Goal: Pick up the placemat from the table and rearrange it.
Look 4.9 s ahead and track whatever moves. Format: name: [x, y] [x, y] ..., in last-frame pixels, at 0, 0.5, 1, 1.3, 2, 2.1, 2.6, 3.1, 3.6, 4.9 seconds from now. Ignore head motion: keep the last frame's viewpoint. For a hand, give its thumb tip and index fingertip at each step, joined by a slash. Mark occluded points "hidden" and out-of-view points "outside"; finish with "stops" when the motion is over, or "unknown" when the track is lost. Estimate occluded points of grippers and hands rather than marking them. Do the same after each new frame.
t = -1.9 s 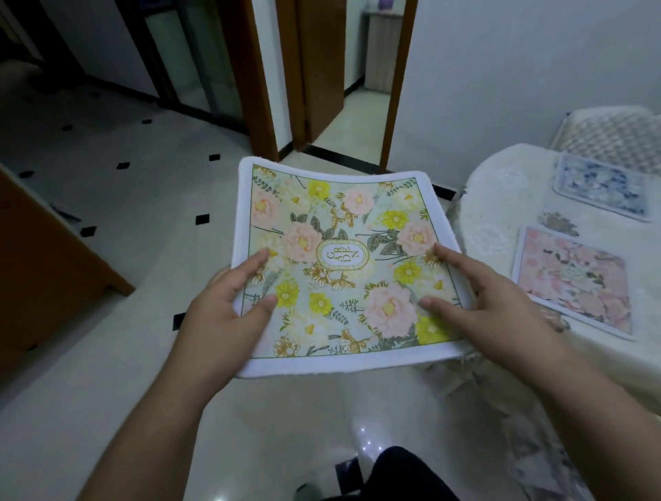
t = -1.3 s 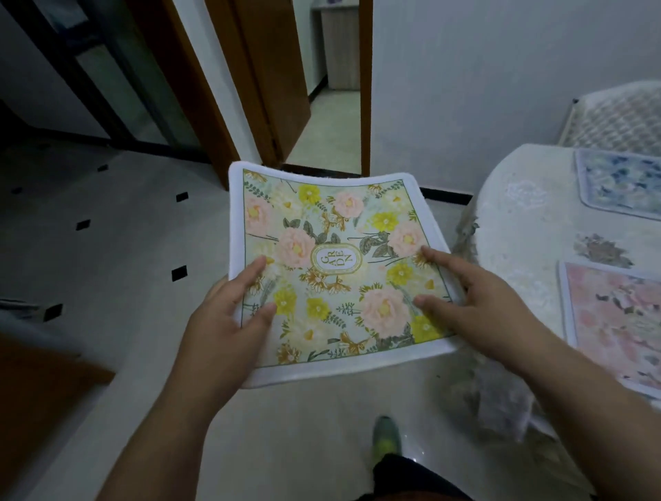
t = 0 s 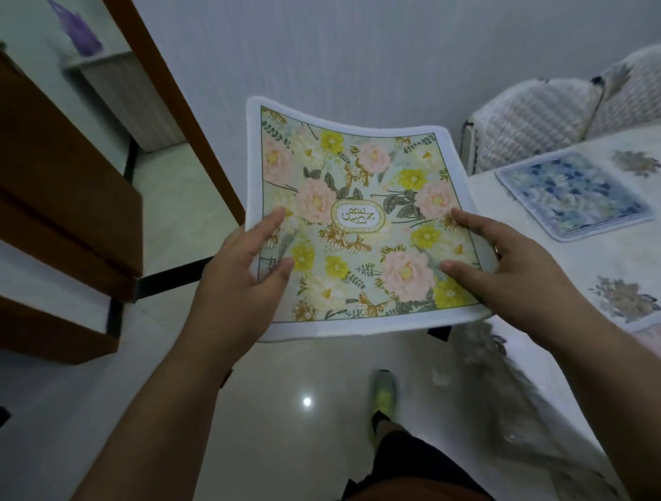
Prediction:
green floral placemat: [358, 224] [370, 105] [395, 41] [424, 21] outside outside [649, 8] outside outside outside
left hand: [288, 258]/[280, 207] [321, 123]/[318, 88] [352, 50]/[358, 21] [383, 23]/outside outside outside [615, 5]/outside [650, 32]/outside outside outside
right hand: [444, 263]/[452, 210] [430, 133]/[437, 97] [436, 74]/[456, 45] [449, 62]/[475, 38] [548, 30]/[581, 7] [563, 32]/[599, 8] [629, 44]/outside [626, 75]/outside [658, 106]/outside outside

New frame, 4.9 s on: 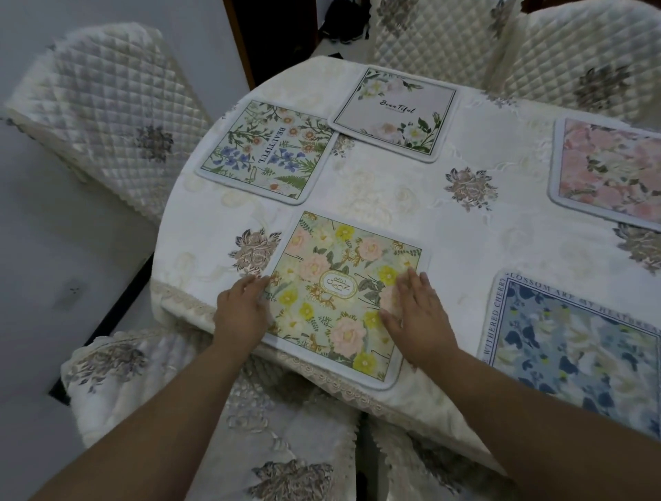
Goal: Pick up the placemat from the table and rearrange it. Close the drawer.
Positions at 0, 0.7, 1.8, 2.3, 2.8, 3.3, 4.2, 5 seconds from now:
left hand: [259, 301]/[265, 280] [350, 231]/[338, 204] [306, 287]/[286, 256] [305, 287]/[285, 255] [305, 287]/[284, 256] [305, 289]/[284, 257] [581, 335]/[545, 277] unknown
right hand: [383, 308]/[402, 274] [389, 314]/[402, 279] [378, 293]/[389, 266] [389, 250]/[409, 227] [332, 335]/[351, 301] [369, 348]/[391, 310] outside unknown

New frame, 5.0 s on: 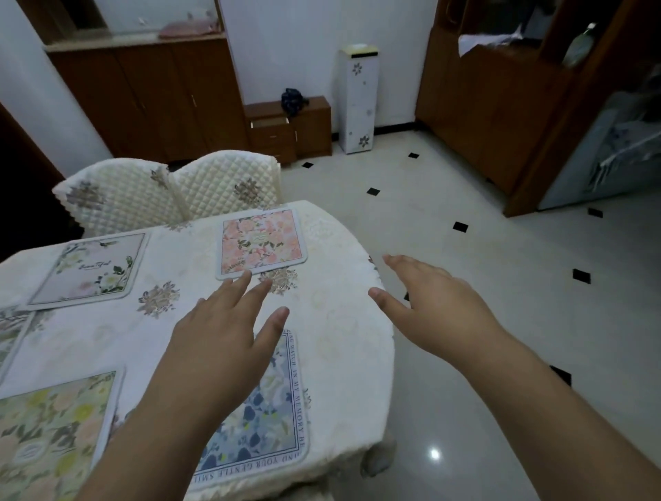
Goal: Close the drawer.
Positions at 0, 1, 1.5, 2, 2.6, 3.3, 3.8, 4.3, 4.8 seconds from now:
left hand: [281, 306]/[267, 268] [499, 216]/[470, 191] [523, 185]/[496, 171] [482, 139]/[467, 134] [416, 115]/[403, 111] [388, 77]/[373, 77] [341, 70]/[329, 71] [312, 54]/[304, 54] [297, 46]/[289, 45]
right hand: [376, 284]/[387, 248] [557, 223]/[553, 196] [581, 187]/[577, 165] [538, 138]/[541, 123] [456, 110]/[456, 99] [416, 74]/[409, 70] [367, 67]/[362, 65] [335, 56]/[333, 53] [316, 49]/[313, 48]

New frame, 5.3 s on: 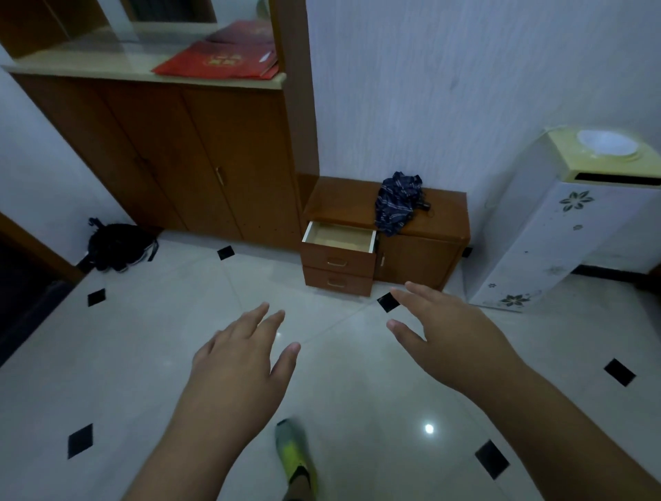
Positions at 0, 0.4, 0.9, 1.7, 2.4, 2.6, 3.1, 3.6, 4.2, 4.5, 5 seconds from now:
wooden drawer with metal handle: [338, 250] [338, 250] [338, 250] [338, 250] [338, 250] [338, 250] [341, 238] stops
left hand: [295, 338]/[282, 302] [285, 229]/[284, 211] [295, 184]/[294, 173] [311, 201]/[310, 197] [319, 251]/[315, 242] [317, 261]/[314, 251] [313, 244]/[315, 239] [323, 240]/[321, 231] [326, 244]/[322, 232] [324, 246]/[320, 234] [317, 264]/[321, 265]
right hand: [390, 318]/[393, 282] [341, 233]/[351, 216] [340, 202]/[347, 193] [344, 209]/[351, 204] [349, 250]/[365, 246] [353, 252]/[366, 252] [358, 250]/[361, 248] [350, 246]/[359, 237] [352, 246]/[362, 235] [352, 247]/[362, 237] [355, 269]/[355, 273]

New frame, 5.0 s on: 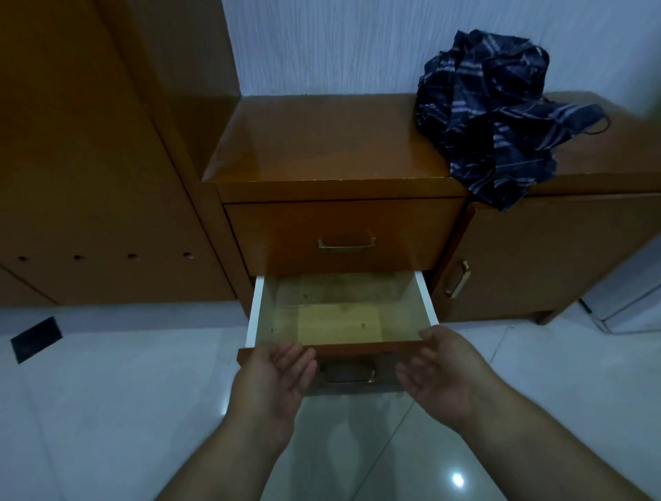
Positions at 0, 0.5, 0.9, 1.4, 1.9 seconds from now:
wooden drawer with metal handle: [345, 339] [347, 335] [347, 324] [345, 313] [342, 306]
left hand: [285, 348]/[298, 343] [294, 335]/[306, 337] [320, 333]/[320, 319] [308, 343]/[295, 302] [306, 324]/[295, 286]
right hand: [413, 333]/[406, 342] [413, 323]/[401, 326] [389, 339]/[388, 337] [391, 348]/[407, 304] [383, 319]/[399, 287]

